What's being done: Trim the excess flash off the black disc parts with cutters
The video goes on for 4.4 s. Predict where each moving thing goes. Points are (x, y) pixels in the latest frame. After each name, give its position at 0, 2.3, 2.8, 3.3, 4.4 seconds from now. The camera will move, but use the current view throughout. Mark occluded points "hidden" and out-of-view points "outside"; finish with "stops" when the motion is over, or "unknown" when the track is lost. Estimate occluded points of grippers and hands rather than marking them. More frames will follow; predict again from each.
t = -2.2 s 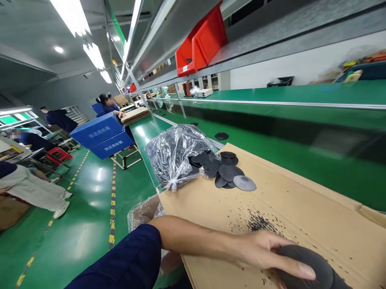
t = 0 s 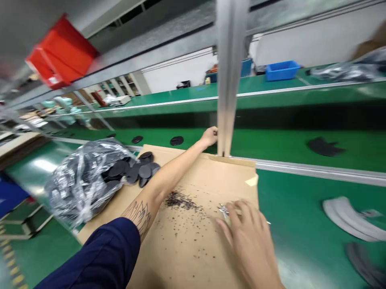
black curved plastic parts: hidden hidden hidden (187, 227) (178, 237)

